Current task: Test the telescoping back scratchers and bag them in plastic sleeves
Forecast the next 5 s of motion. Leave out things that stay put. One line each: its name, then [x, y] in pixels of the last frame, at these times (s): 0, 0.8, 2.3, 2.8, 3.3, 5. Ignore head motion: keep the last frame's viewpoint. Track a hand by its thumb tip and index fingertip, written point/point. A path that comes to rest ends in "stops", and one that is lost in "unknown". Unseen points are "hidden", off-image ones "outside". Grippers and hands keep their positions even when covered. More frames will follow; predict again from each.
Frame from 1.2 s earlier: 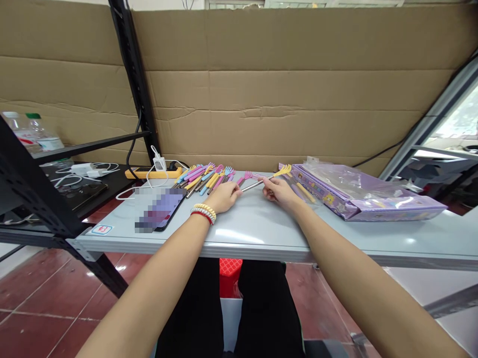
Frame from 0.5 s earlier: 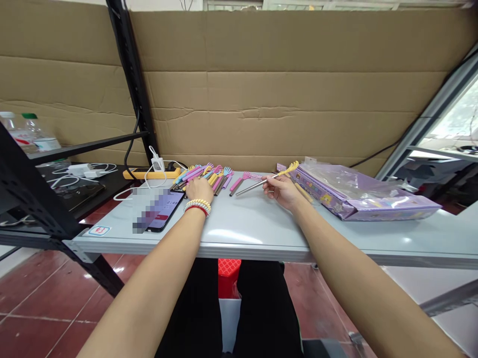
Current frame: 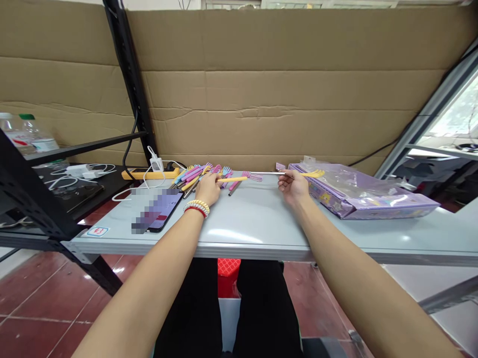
yellow-claw telescoping back scratcher: [285, 174] [283, 176] [266, 190] [264, 192] [259, 191] [274, 173]
yellow handle grip: [232, 179] [235, 179] [216, 187] [225, 189] [233, 191] [190, 174]
left hand: [220, 181]/[221, 180] [222, 182]/[225, 183] [208, 183]/[210, 186] unknown
right hand: [284, 173]/[282, 172] [282, 173]/[283, 175] [268, 193]/[272, 189] [262, 194]/[269, 192] [254, 192]/[262, 191] [345, 162]/[340, 168]

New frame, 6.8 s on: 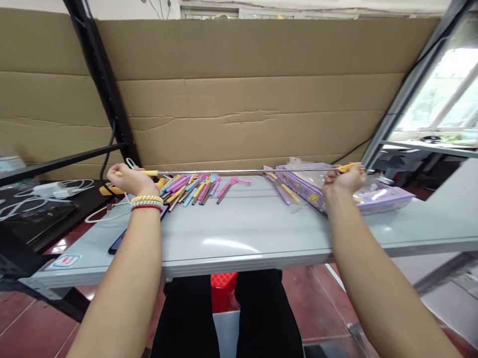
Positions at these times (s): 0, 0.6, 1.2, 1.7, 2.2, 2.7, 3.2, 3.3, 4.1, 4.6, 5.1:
yellow-claw telescoping back scratcher: [246, 171] [242, 174] [230, 167] [226, 174] [225, 176] [226, 163] [238, 166] [237, 169] [238, 168] [231, 180] [228, 180]
yellow handle grip: [137, 173] [140, 175] [174, 172] [203, 174] [204, 177] [176, 164] [120, 170] [121, 167] [171, 170] [207, 177] [205, 176]
left hand: [147, 154]/[123, 149] [139, 175]/[124, 170] [177, 166]/[160, 167] [211, 166]/[188, 166] [223, 172]/[214, 171] [194, 160]/[170, 159] [137, 169]/[110, 171] [142, 166]/[107, 169] [180, 166]/[155, 163] [230, 178]/[190, 166] [229, 178]/[222, 176]
right hand: [357, 167]/[351, 166] [354, 169]/[348, 172] [278, 156]/[281, 162] [243, 164]/[245, 173] [236, 170]/[238, 177] [277, 150]/[274, 167] [338, 162]/[328, 166] [339, 166]/[331, 169] [301, 160]/[297, 167] [244, 181]/[246, 186] [243, 180]/[242, 186]

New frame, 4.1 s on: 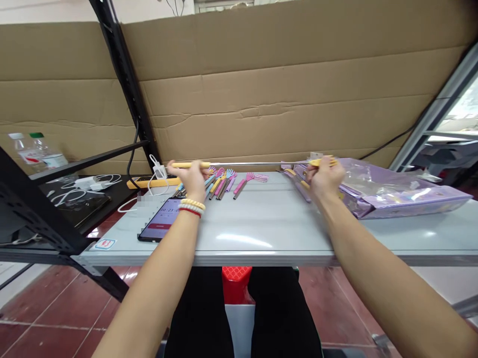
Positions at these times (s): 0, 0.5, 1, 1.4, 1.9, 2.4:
yellow-claw telescoping back scratcher: [255, 163] [249, 176] [246, 175] [240, 163] [252, 168] [249, 174]
yellow handle grip: [190, 165] [225, 173] [222, 171] [187, 162] [144, 173] [147, 178]
left hand: [198, 161]/[175, 158] [249, 173]/[208, 161] [247, 173]/[239, 172] [204, 158]/[199, 160] [164, 165]/[158, 169] [145, 174]/[126, 179]
right hand: [326, 154]/[320, 162] [263, 176]/[264, 182] [261, 176]/[260, 181] [290, 158]/[289, 169] [366, 163]/[357, 166] [359, 171]/[361, 166]

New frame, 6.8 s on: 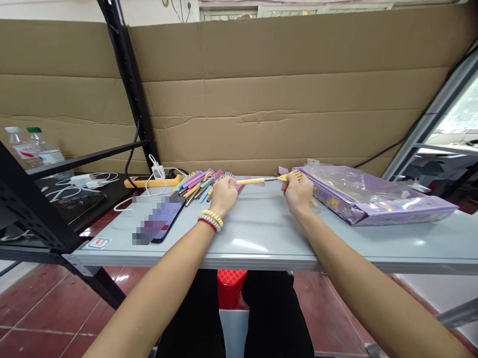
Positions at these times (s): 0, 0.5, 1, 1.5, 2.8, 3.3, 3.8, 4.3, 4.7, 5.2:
yellow-claw telescoping back scratcher: [269, 179] [263, 181] [273, 184] [260, 201] [253, 208] [257, 207] stops
yellow handle grip: [249, 181] [245, 182] [263, 195] [260, 215] [258, 221] [262, 219] stops
pink back scratcher: [240, 188] [240, 188] [240, 188] [240, 188] [242, 184] [232, 184] [232, 184] [238, 184] stops
left hand: [229, 178]/[232, 187] [228, 180]/[231, 190] [260, 207]/[250, 216] [266, 216]/[248, 220] [240, 195]/[236, 194] [227, 197]/[223, 192] [231, 195]/[224, 190] [228, 191]/[226, 191] stops
right hand: [288, 176]/[287, 182] [283, 178]/[282, 186] [271, 175]/[277, 182] [256, 195]/[259, 198] [249, 205]/[248, 200] [256, 203]/[253, 202] [266, 195]/[263, 195] [270, 191]/[269, 193] [270, 192]/[271, 193] [341, 182]/[344, 179]

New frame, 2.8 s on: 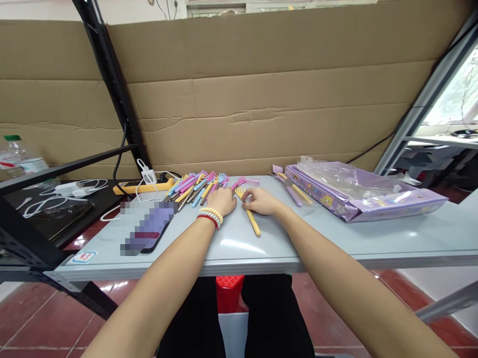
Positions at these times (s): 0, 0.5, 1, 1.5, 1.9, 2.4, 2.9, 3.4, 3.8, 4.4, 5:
yellow-claw telescoping back scratcher: [247, 210] [251, 209] [251, 208] [251, 208] [251, 208] [251, 208] [251, 208] [251, 208] [250, 208] [260, 178] [268, 182]
yellow handle grip: [253, 223] [257, 221] [256, 219] [256, 219] [256, 219] [256, 219] [256, 219] [256, 219] [256, 220] [261, 213] [266, 205]
clear plastic sleeve: hidden hidden hidden hidden hidden hidden hidden [224, 153] [206, 173] [229, 182] [233, 177]
pink back scratcher: [235, 186] [225, 187] [226, 187] [232, 186] [232, 186] [232, 186] [232, 186] hidden hidden hidden hidden
left hand: [234, 198]/[230, 196] [221, 200]/[217, 194] [225, 198]/[218, 193] [222, 194]/[220, 194] [223, 193]/[221, 195] [225, 194]/[223, 194] [224, 194]/[223, 195] [247, 178]/[250, 190] [218, 172]/[221, 177] [240, 185]/[238, 195] [245, 185]/[241, 186]
right hand: [244, 206]/[242, 201] [251, 205]/[248, 204] [261, 196]/[257, 196] [265, 192]/[263, 193] [265, 193]/[265, 193] [334, 179]/[337, 176] [347, 178]/[352, 188] [247, 181]/[240, 178] [240, 200]/[248, 202] [247, 181]/[257, 188] [245, 191]/[263, 185]

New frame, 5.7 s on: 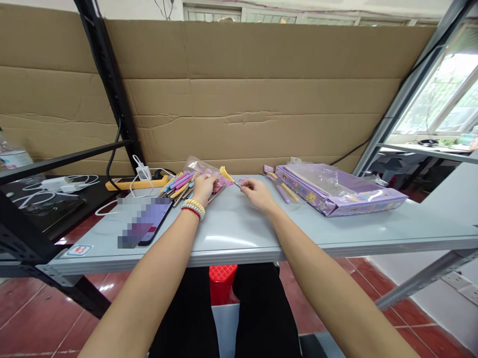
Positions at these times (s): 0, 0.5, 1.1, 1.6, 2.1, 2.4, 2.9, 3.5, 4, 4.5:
yellow-claw telescoping back scratcher: [239, 185] [237, 187] [236, 185] [237, 184] [237, 183] [237, 184] [237, 184] [239, 184] [234, 181] [227, 177]
clear plastic sleeve: [205, 169] [202, 167] [199, 166] [205, 165] [202, 166] [203, 165] [203, 166] [208, 165] [217, 168] [211, 168]
left hand: [219, 173]/[216, 179] [215, 170]/[215, 172] [209, 168]/[212, 171] [215, 165]/[217, 172] [206, 159]/[213, 169] [218, 164]/[218, 173] [214, 164]/[217, 171] [225, 169]/[225, 178] [236, 180]/[235, 185] [242, 191]/[239, 194]

